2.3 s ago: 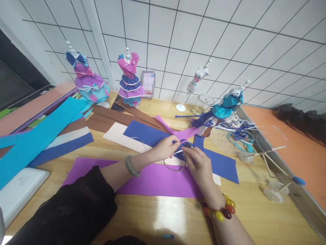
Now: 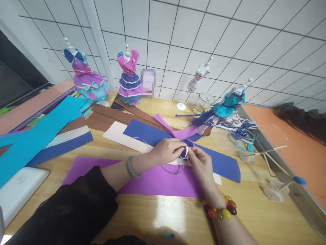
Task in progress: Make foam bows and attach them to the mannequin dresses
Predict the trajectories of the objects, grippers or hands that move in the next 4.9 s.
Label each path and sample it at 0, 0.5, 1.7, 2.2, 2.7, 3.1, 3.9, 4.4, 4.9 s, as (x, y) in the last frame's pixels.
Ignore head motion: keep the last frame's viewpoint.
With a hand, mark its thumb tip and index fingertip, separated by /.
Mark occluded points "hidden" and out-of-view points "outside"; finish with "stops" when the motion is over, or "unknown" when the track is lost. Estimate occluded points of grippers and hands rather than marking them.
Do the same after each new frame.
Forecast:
small purple and blue foam bow: (188, 145) (187, 145) (183, 145) (182, 145) (183, 146) (183, 151) (183, 155) (183, 150) (187, 148)
thin white foam strip: (185, 152) (182, 149) (177, 145) (176, 145) (176, 146) (176, 147) (176, 150) (178, 143) (181, 151)
coil of thin metal wire: (173, 163) (173, 163) (172, 161) (171, 164) (169, 170) (169, 174) (168, 174) (172, 171) (172, 169)
left hand: (184, 149)/(189, 147) (182, 145)/(184, 149) (184, 143)/(182, 148) (184, 145)/(182, 149) (180, 150)/(178, 153) (179, 153)/(178, 156) (181, 156)/(175, 157) (176, 134)/(177, 130) (183, 150)/(187, 151)
right hand: (188, 149)/(187, 154) (184, 150)/(185, 156) (185, 151)/(183, 147) (184, 151)/(183, 149) (183, 151)/(182, 145) (182, 153)/(180, 149) (181, 158)/(180, 157) (185, 153)/(185, 154) (187, 151)/(187, 155)

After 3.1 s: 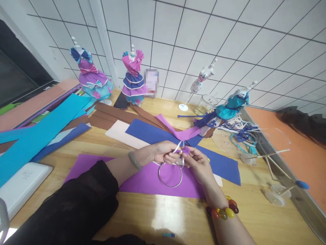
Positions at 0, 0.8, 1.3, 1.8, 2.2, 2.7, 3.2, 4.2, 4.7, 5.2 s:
thin white foam strip: (178, 147) (178, 151) (180, 143) (183, 151) (184, 150) (185, 151) (182, 152) (184, 153) (183, 154) (181, 140)
coil of thin metal wire: (170, 174) (170, 174) (173, 171) (173, 169) stops
left hand: (181, 153)/(180, 156) (183, 156)/(177, 157) (179, 135)/(180, 131) (185, 151)/(189, 152) (183, 149)/(186, 152) (185, 152)/(188, 152) (187, 149)/(185, 152) (188, 148)/(188, 151) (187, 142)/(186, 154) (186, 147)/(188, 150)
right hand: (184, 154)/(181, 149) (183, 158)/(182, 157) (187, 153)/(187, 155) (189, 152)/(189, 155) (186, 153)/(187, 151) (188, 151)/(187, 151) (186, 152)/(186, 150) (187, 151)/(188, 149) (189, 151)/(190, 150) (188, 155)/(188, 152)

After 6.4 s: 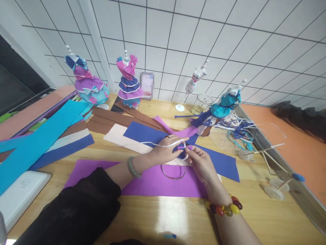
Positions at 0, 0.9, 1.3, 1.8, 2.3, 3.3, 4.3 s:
thin white foam strip: (176, 142) (175, 149) (176, 153) (176, 156) (176, 145) (176, 140) (176, 140)
left hand: (183, 150)/(189, 142) (183, 150)/(186, 149) (182, 151)/(182, 150) (182, 152)/(183, 151) (180, 152)/(179, 152) (182, 148)/(182, 149) (183, 148)/(184, 150)
right hand: (187, 149)/(186, 151) (187, 149)/(187, 154) (186, 149)/(187, 156) (186, 150)/(187, 157) (188, 149)/(187, 154) (184, 150)/(183, 147) (185, 149)/(185, 143)

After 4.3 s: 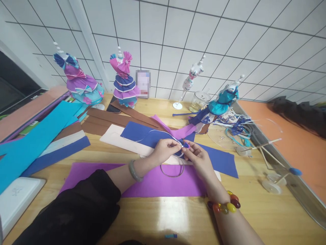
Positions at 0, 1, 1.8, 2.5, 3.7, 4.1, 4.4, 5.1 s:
thin white foam strip: (175, 139) (177, 143) (174, 149) (175, 135) (170, 132) (171, 131) (167, 131) (178, 142)
left hand: (182, 147)/(182, 148) (180, 143)/(178, 141) (182, 155)/(188, 154) (178, 146)/(181, 136) (179, 148)/(181, 148) (178, 148)/(181, 149) (178, 148)/(179, 150) (179, 149)/(179, 150)
right hand: (183, 148)/(183, 142) (183, 151)/(184, 151) (186, 149)/(187, 149) (188, 146)/(187, 147) (183, 149)/(184, 148) (183, 149)/(184, 148) (181, 150)/(181, 146) (181, 151)/(182, 151)

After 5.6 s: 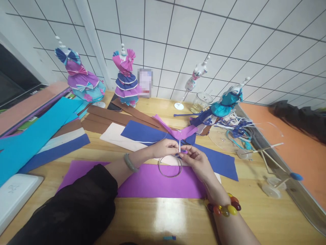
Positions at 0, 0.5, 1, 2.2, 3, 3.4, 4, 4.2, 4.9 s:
thin white foam strip: (179, 144) (180, 145) (181, 144) (181, 141) (177, 134) stops
left hand: (180, 151)/(178, 154) (178, 153)/(176, 156) (178, 152)/(178, 153) (179, 150)/(183, 148) (179, 149)/(179, 150) stops

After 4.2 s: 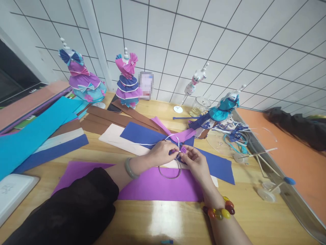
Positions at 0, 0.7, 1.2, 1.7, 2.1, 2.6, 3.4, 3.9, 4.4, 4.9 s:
small purple and blue foam bow: (182, 150) (180, 152) (178, 155) (182, 152) (186, 149) (188, 148) (190, 148) (186, 149) (178, 148) (175, 152)
thin white foam strip: (173, 135) (173, 136) (177, 147) (172, 138) (170, 145) (173, 153) (165, 144) (173, 167) (167, 166) (169, 165)
coil of thin metal wire: (170, 167) (169, 167) (169, 166) (169, 167) (172, 165) (175, 163) (179, 161) (176, 159) stops
left hand: (177, 152)/(179, 153) (176, 154)/(180, 152) (180, 148)/(178, 146) (180, 150)/(182, 151) (182, 161)/(189, 156) (184, 174)/(190, 163) (190, 156)/(188, 155) (184, 149)/(183, 154) (178, 145)/(177, 147) (181, 147)/(178, 151)
right hand: (181, 153)/(182, 147) (181, 155)/(181, 153) (180, 158)/(179, 155) (182, 155)/(181, 153) (187, 151)/(187, 149) (188, 151)/(189, 146) (188, 150)/(191, 145) (187, 152)/(188, 144) (182, 157)/(180, 143) (185, 156)/(186, 143)

